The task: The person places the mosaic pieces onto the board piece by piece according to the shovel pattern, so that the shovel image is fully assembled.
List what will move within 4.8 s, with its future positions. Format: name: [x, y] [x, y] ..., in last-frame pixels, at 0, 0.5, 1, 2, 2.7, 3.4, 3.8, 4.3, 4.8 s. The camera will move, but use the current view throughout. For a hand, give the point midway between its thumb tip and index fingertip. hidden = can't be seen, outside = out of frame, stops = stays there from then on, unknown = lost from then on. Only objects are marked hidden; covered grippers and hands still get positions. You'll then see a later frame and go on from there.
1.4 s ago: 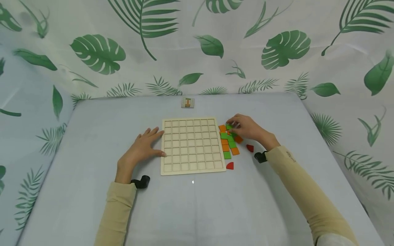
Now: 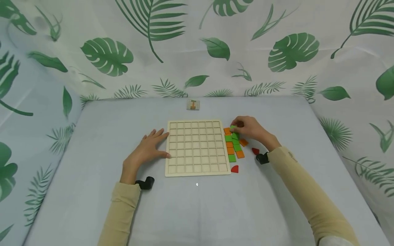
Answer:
green square tile: [234, 128] [230, 127] [225, 127] [206, 125] [198, 125] [195, 124] [200, 123] stops
right hand: [237, 128] [236, 125] [233, 125] [214, 123] [205, 124] [203, 123] [208, 123] stops

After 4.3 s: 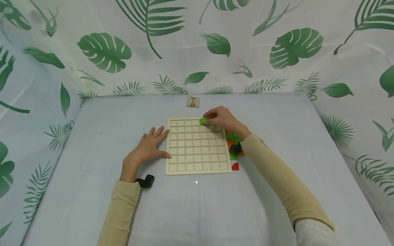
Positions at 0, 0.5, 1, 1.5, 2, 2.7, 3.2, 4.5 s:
right hand: [210, 120] [210, 121] [210, 121] [211, 122] [210, 122] [213, 121] [219, 123] [238, 129]

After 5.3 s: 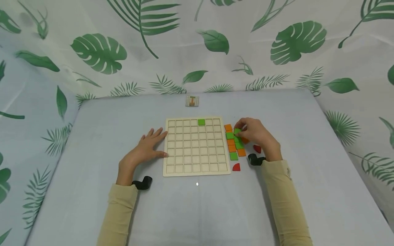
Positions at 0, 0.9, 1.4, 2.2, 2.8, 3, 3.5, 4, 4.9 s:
green square tile: [238, 132] [236, 128] [230, 126] [225, 126] [222, 125] [221, 125] [217, 125] [211, 123] [201, 122]
right hand: [242, 131] [243, 125] [238, 125] [233, 125] [231, 125] [230, 124] [226, 124] [219, 121] [209, 121]

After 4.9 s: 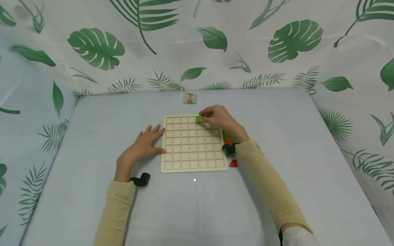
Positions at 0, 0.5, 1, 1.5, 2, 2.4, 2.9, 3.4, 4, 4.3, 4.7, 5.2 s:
green square tile: [199, 119] [195, 119] [191, 119] stops
right hand: [207, 118] [202, 117] [198, 118] [198, 119] [199, 119] [204, 118] [213, 122] [225, 127] [231, 131] stops

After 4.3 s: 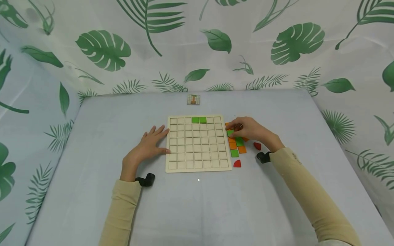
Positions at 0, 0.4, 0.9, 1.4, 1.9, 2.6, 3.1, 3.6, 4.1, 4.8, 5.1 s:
green square tile: [230, 133] [231, 133] [230, 132] [227, 129] [218, 127] [208, 121] [202, 119] [199, 119] [195, 119] [190, 119] [189, 119]
right hand: [234, 133] [235, 133] [234, 131] [233, 126] [227, 126] [216, 120] [210, 119] [207, 119] [203, 118] [198, 118] [196, 119]

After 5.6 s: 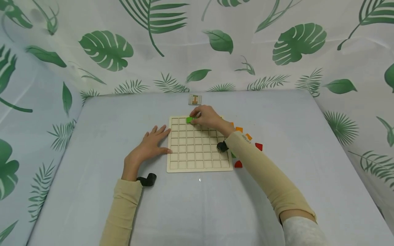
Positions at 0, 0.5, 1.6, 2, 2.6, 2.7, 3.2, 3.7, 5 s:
right hand: [197, 120] [197, 121] [206, 121] [212, 122] [226, 126] [229, 127] [238, 127] [236, 126] [233, 121]

